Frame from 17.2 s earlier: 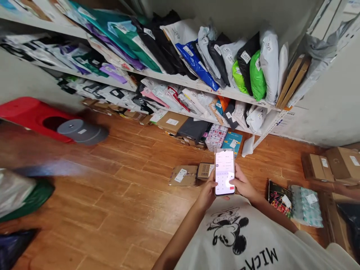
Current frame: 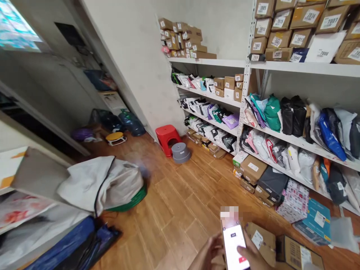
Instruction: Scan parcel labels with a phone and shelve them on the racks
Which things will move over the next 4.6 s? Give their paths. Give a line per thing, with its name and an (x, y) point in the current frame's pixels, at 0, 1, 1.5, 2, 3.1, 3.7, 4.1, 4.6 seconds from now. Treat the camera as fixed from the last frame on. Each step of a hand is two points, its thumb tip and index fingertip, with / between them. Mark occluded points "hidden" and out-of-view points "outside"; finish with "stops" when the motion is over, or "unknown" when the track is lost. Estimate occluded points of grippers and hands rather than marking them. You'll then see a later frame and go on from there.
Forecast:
smartphone: (234, 243) (194, 142) (188, 131) stops
left hand: (211, 234)/(223, 233) (189, 138)/(191, 141) (183, 127)/(189, 130) (183, 122)/(191, 128) (183, 126)/(191, 128) (181, 126)/(190, 126) (182, 128)/(189, 128) (179, 130)/(190, 128)
right hand: (240, 248)/(231, 234) (193, 140)/(194, 140) (185, 129)/(190, 128) stops

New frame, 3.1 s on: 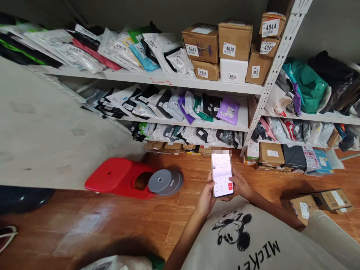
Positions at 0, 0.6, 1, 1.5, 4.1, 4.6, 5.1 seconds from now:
smartphone: (222, 175) (223, 177) (223, 178) (225, 178) (228, 154) (224, 152) (224, 152)
left hand: (217, 182)/(214, 165) (219, 187)/(216, 166) (220, 188)/(213, 168) (221, 198)/(214, 168) (219, 142)/(219, 140) (216, 139)/(217, 136) (212, 138)/(214, 138)
right hand: (228, 180)/(223, 172) (222, 184)/(223, 174) (228, 189)/(222, 176) (228, 184)/(224, 173) (229, 149)/(226, 157) (226, 148)/(222, 154) (226, 148)/(222, 155)

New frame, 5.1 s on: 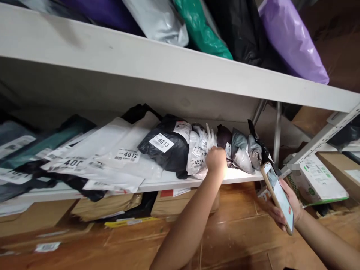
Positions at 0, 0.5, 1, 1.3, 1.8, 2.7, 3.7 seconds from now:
smartphone: (277, 197) (271, 201) (254, 188) (231, 166) (228, 169) (239, 228) (245, 229)
left hand: (216, 154)/(219, 154) (216, 161)/(218, 152) (218, 161)/(218, 154) (218, 159)/(218, 155) (216, 155)/(215, 153) (223, 155)/(221, 147) (241, 150)/(244, 146)
right hand: (276, 180)/(276, 209) (273, 181)/(263, 210) (265, 194)/(243, 196) (223, 181)/(223, 169) (226, 181)/(225, 162) (238, 237)/(229, 228) (247, 237)/(236, 219)

